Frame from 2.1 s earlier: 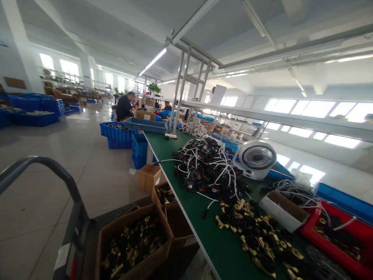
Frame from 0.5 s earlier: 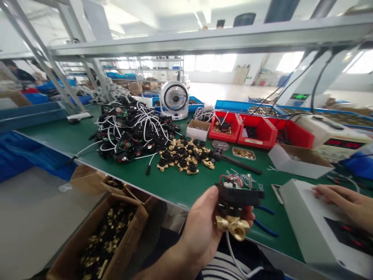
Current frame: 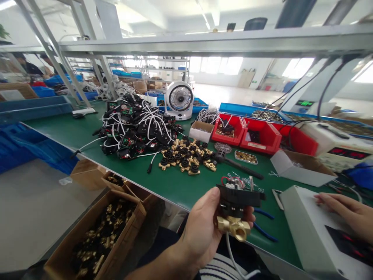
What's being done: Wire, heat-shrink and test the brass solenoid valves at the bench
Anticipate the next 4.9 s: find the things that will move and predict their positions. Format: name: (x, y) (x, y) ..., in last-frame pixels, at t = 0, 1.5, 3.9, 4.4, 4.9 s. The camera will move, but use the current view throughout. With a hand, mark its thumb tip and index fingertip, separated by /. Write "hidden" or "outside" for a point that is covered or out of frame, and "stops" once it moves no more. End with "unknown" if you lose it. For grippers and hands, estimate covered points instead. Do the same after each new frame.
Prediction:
brass valve with black actuator and white lead: (237, 207) (236, 213) hidden (253, 223) (257, 227)

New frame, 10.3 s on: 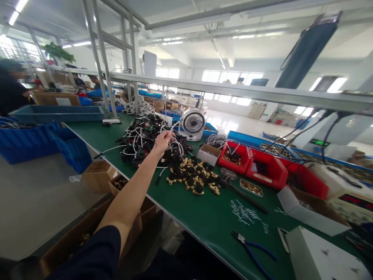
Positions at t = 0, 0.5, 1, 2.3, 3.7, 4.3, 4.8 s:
black actuator with circuit board and white lead: hidden (170, 212) (226, 206) (216, 211) outside outside (228, 239)
left hand: (173, 131)/(174, 135) (195, 116)/(203, 119) (234, 190)/(238, 197) (234, 236)/(223, 219) outside/(271, 256) (251, 279)/outside (185, 185)/(182, 176)

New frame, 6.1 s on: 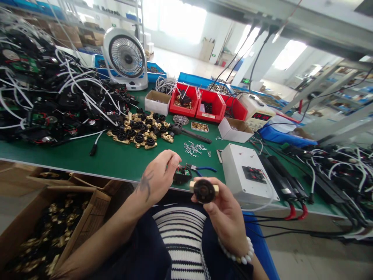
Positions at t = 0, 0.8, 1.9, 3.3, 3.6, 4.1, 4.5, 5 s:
black actuator with circuit board and white lead: (181, 174) (183, 163) (188, 170) (174, 163) (181, 164) (182, 169) stops
brass valve body with black collar: (205, 190) (189, 196) (194, 190) (181, 176) (187, 182) (190, 187) (190, 191) (185, 187)
small metal retaining clip: hidden hidden hidden (192, 151) (190, 161) (184, 167) (186, 170) (182, 174)
left hand: (181, 160)/(181, 167) (171, 152)/(183, 147) (192, 199)/(185, 164) (177, 177)/(172, 154) (182, 185)/(177, 153) (184, 192)/(179, 154) (183, 194)/(184, 156) (181, 190)/(183, 162)
right hand: (205, 201)/(203, 181) (198, 201)/(188, 182) (211, 178)/(200, 168) (194, 145)/(190, 145) (193, 157)/(193, 157) (189, 163)/(188, 164) (191, 167)/(191, 171) (188, 169)/(186, 166)

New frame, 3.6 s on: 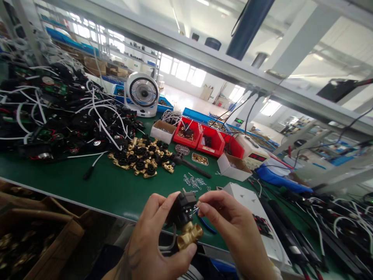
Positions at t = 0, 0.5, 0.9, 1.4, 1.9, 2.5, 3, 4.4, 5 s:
blue-handled cutting pliers: (205, 222) hidden hidden hidden (197, 214) (215, 204) (261, 195) (259, 195) (247, 194)
black actuator with circuit board and white lead: (184, 208) (184, 214) (186, 217) (182, 214) (174, 206) stops
brass valve body with black collar: (189, 233) (192, 242) (191, 247) (184, 238) (178, 221) stops
small metal retaining clip: (195, 209) (189, 216) (191, 220) (183, 219) hidden hidden hidden hidden hidden
left hand: (182, 236)/(181, 194) (183, 245)/(184, 197) (181, 249)/(188, 199) (179, 240)/(185, 203) (177, 227)/(175, 195) (178, 228)/(177, 196) stops
right hand: (200, 205)/(199, 204) (194, 212)/(193, 213) (196, 216)/(196, 222) (190, 214)/(188, 210) (201, 219)/(200, 213) (211, 215)/(210, 206) (222, 203)/(224, 198) (221, 201)/(223, 198) (218, 204)/(218, 200)

